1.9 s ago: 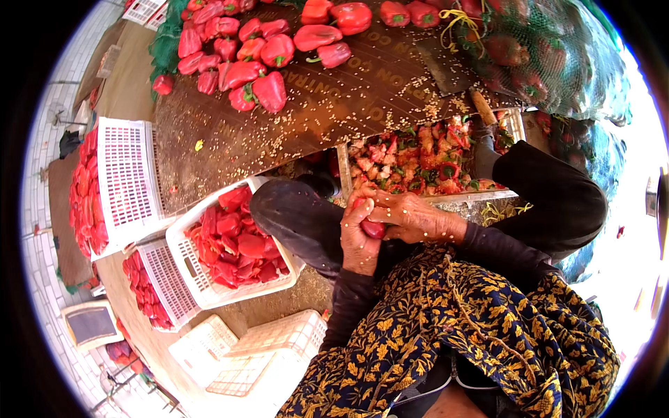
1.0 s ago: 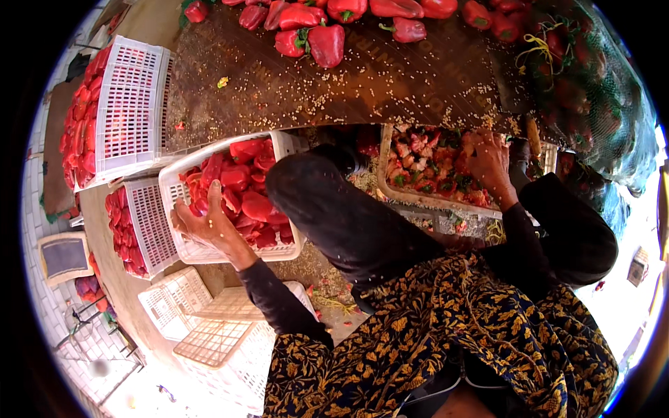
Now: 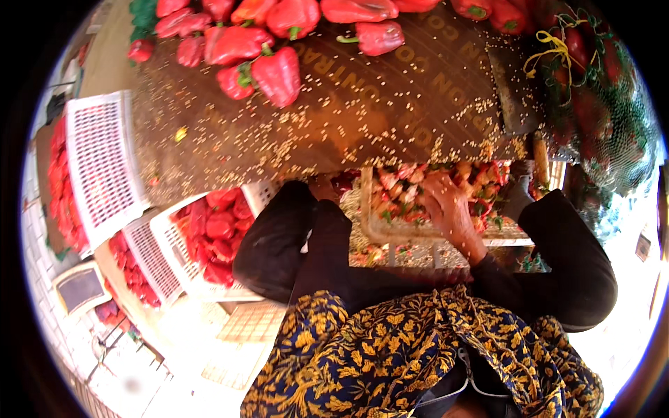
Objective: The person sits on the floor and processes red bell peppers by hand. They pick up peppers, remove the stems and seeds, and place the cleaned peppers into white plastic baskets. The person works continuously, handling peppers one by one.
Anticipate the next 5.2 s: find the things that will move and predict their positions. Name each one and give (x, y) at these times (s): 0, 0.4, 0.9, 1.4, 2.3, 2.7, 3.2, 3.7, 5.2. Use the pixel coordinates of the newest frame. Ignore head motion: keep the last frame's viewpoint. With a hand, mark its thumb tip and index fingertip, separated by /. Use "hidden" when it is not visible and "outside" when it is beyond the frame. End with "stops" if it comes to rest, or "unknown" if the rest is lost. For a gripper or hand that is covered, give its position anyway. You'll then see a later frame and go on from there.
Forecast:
dark red bell pepper: (343, 181) (368, 224) (432, 200) (436, 188) (441, 193) (470, 160) (413, 202) (419, 196) hidden
tapered red bell pepper: (277, 76) (277, 76) (277, 76) (277, 76) (277, 76) (277, 76) (277, 76) (277, 76) (309, 92)
left hand: (327, 169)/(322, 162) (356, 229)/(346, 200) (420, 192)/(422, 173) (438, 199)/(420, 168) (424, 256)/(433, 237) (192, 261)/(176, 253) (409, 198)/(406, 180) (418, 183)/(404, 167) (264, 93)/(303, 82)
right hand: (427, 196)/(426, 184) (427, 224)/(429, 199) (450, 212)/(465, 181) (449, 192)/(455, 169) (451, 165)/(449, 158) (493, 152)/(491, 150) (452, 210)/(448, 188) (420, 216)/(423, 201) (314, 112)/(312, 78)

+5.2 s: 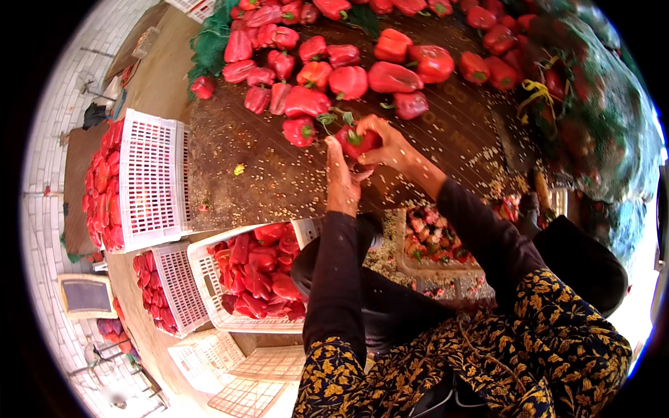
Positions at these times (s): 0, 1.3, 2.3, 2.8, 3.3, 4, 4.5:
tapered red bell pepper: (359, 143) (455, 225) (465, 247) (476, 244) (515, 247) (481, 289) (478, 280)
left hand: (325, 140)/(351, 137) (454, 230)/(442, 216) (457, 255)/(450, 234) (424, 238)/(416, 223) (222, 297)/(210, 286) (477, 281)/(467, 238) (463, 270)/(458, 228)
right hand: (362, 160)/(361, 133) (445, 229)/(449, 218) (459, 250)/(458, 230) (504, 227)/(497, 217) (532, 219)/(516, 214) (477, 238)/(463, 254) (477, 250)/(465, 244)

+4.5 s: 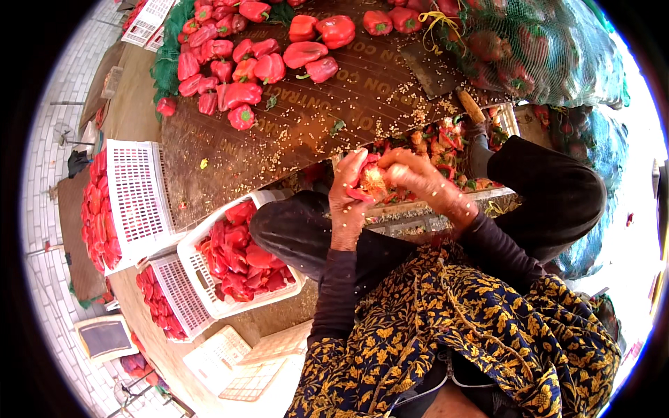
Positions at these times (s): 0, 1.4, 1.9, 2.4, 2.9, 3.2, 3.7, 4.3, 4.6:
red bell pepper: hidden hidden hidden (364, 183) (404, 166) (399, 170) (401, 173) (406, 193) (406, 185)
left hand: (388, 193)/(368, 153) (325, 218)/(330, 206) (328, 219)/(327, 209) (356, 163)/(363, 158) (407, 171)/(392, 149) (404, 180)/(399, 155) (404, 180)/(401, 163) (400, 198)/(400, 183) (397, 193)/(393, 172)
right hand: (390, 167)/(385, 169) (372, 176)/(371, 172) (373, 184)/(371, 176) (402, 147)/(387, 156) (409, 176)/(409, 153) (405, 176)/(403, 155) (405, 168)/(402, 156) (415, 193)/(404, 180) (416, 184)/(409, 165)

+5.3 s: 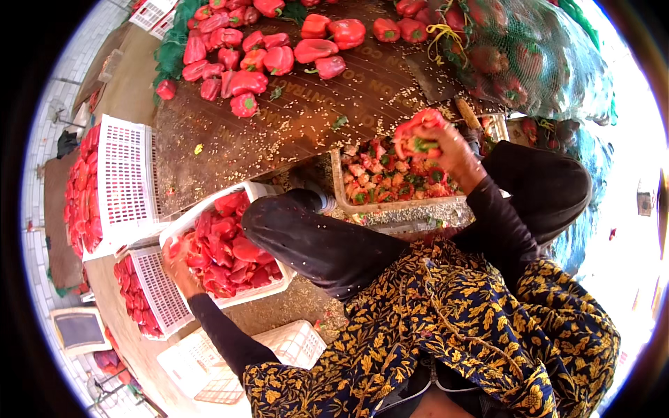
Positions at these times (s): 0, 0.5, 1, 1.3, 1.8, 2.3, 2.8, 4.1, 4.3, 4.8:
red bell pepper: (420, 137) (373, 167) (341, 171) (325, 166) (248, 195) hidden hidden hidden hidden hidden
small red bell pepper: (330, 67) (330, 67) (330, 67) (330, 67) (330, 67) (336, 54) (399, 158) (392, 163) (431, 159) (373, 167)
left hand: (191, 241)/(173, 237) (354, 162)/(357, 154) (339, 161)/(341, 164) (316, 165)/(320, 167) (228, 196)/(243, 182) (222, 159)/(216, 152) (410, 173)/(388, 144) (371, 168)/(370, 154) (255, 181)/(248, 172) (384, 173)/(346, 149)
right hand: (426, 122)/(420, 119) (376, 160)/(379, 141) (370, 188)/(350, 172) (349, 186)/(333, 171) (406, 140)/(400, 127) (329, 79)/(324, 62) (409, 167)/(405, 144) (406, 150)/(402, 149) (427, 137)/(421, 138) (389, 142)/(373, 152)

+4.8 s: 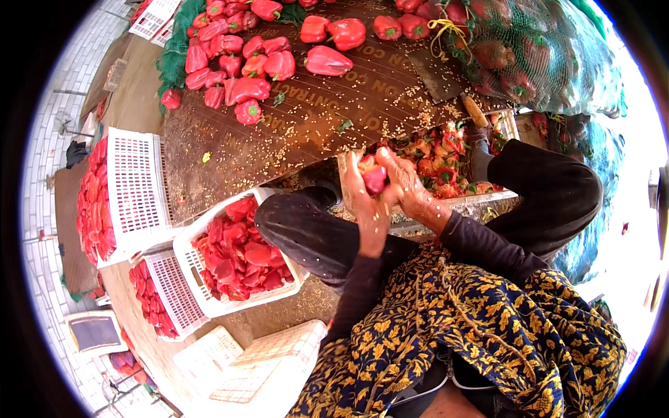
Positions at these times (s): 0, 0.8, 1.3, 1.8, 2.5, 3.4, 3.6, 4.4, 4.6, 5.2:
small red bell pepper: (373, 176) (380, 169) (274, 182) hidden hidden hidden hidden hidden hidden hidden
long red bell pepper: (328, 62) (328, 62) (328, 62) (347, 96) (401, 176) (397, 171) (406, 175) (393, 176) (444, 150) (377, 174)
left hand: (385, 181)/(345, 158) (391, 172)/(390, 166) (273, 183)/(261, 172) (281, 160)/(293, 156) (399, 164)/(398, 165) (403, 168)/(395, 162) (408, 187)/(399, 164) (373, 197)/(364, 179) (229, 232)/(227, 225) (393, 167)/(384, 155)
right hand: (388, 149)/(374, 158) (387, 166)/(388, 158) (366, 107)/(367, 106) (339, 103)/(330, 83) (404, 187)/(404, 160) (407, 170)/(403, 153) (412, 177)/(405, 155) (427, 153)/(427, 144) (457, 131)/(452, 137) (385, 154)/(387, 170)

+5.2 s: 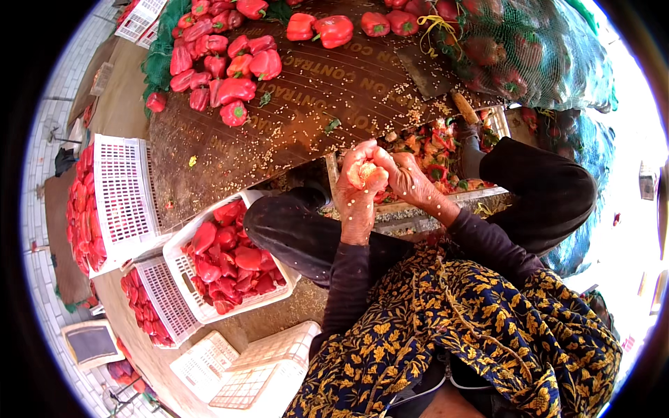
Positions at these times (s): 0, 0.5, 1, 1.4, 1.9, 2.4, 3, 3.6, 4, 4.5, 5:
long red bell pepper: (367, 176) (361, 182) (344, 159) (418, 182) hidden hidden hidden hidden hidden hidden hidden
large round red bell pepper: (334, 30) (334, 30) (334, 30) (334, 30) (325, 35) (366, 143) (391, 171) (387, 174) (392, 185) (382, 220) (407, 155)
left hand: (384, 168)/(375, 156) (327, 156)/(337, 168) (321, 134)/(336, 147) (341, 162)/(341, 165) (212, 234)/(189, 233) (380, 170)/(363, 144) (405, 193)/(385, 157) (396, 177)/(383, 160) (391, 193)/(384, 172) (365, 236)/(367, 197) (205, 266)/(183, 262)
right hand: (375, 155)/(377, 170) (377, 167)/(382, 169) (351, 172)/(358, 175) (363, 169)/(367, 159) (311, 45)/(323, 23) (370, 138)/(367, 119) (397, 186)/(394, 156) (393, 174)/(390, 154) (397, 185)/(384, 163) (394, 185)/(390, 177) (413, 129)/(406, 134)

